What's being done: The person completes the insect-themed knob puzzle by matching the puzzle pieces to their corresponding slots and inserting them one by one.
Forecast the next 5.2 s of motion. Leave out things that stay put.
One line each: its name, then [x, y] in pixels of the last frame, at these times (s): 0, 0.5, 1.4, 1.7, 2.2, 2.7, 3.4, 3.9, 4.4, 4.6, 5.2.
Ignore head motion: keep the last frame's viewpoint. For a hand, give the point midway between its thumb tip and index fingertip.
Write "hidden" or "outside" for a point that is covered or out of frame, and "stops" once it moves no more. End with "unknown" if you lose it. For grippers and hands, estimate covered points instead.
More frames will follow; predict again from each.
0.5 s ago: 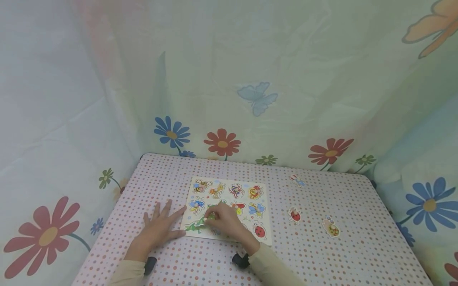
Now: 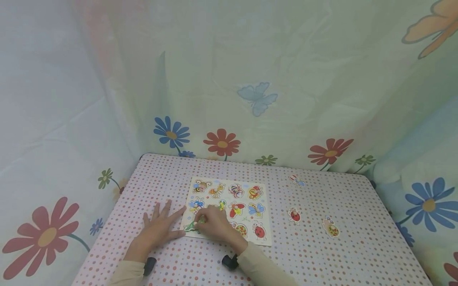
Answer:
right hand: [205, 225] [203, 226] [208, 223] [221, 218] [247, 208] [278, 191] [310, 174] [310, 176] [309, 180] stops

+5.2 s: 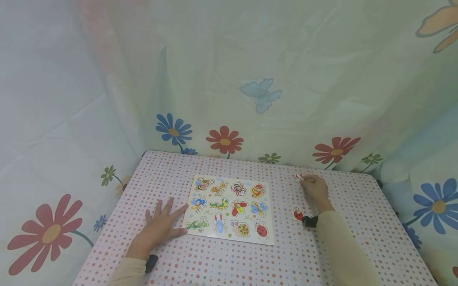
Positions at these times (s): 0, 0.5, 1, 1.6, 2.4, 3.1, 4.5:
blue and red stag beetle puzzle piece: [301, 178] [295, 180] [278, 187] [250, 198] [224, 217] [218, 223] [219, 224]
right hand: [313, 179] [308, 181] [290, 187] [261, 200] [235, 218] [229, 224] [234, 215]

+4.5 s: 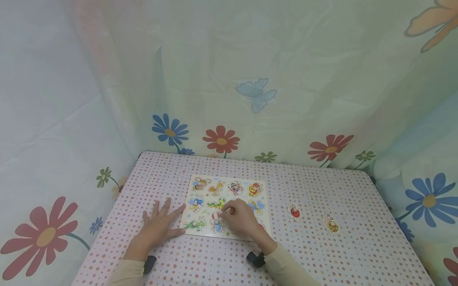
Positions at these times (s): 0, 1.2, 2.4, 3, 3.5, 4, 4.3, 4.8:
yellow snail puzzle piece: [331, 224] hidden hidden hidden [329, 224] [324, 222] [310, 217] [280, 217]
right hand: [232, 214] [317, 207] unknown

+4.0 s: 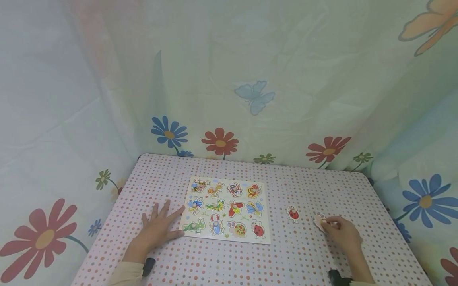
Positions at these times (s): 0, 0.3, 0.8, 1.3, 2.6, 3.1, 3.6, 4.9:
yellow snail puzzle piece: [322, 223] [308, 218] [279, 218] [253, 221] [235, 228] stops
right hand: [337, 222] [322, 217] [292, 217] [266, 222] [247, 229] [247, 229] [251, 226] [305, 209]

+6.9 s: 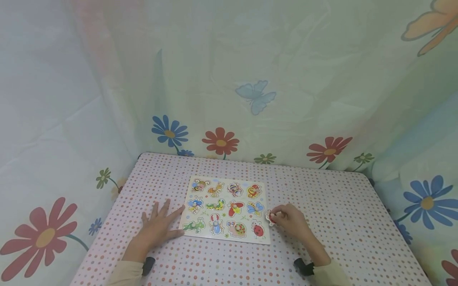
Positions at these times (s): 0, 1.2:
red ladybug puzzle piece: [272, 217] [256, 225]
right hand: [282, 215] [264, 224]

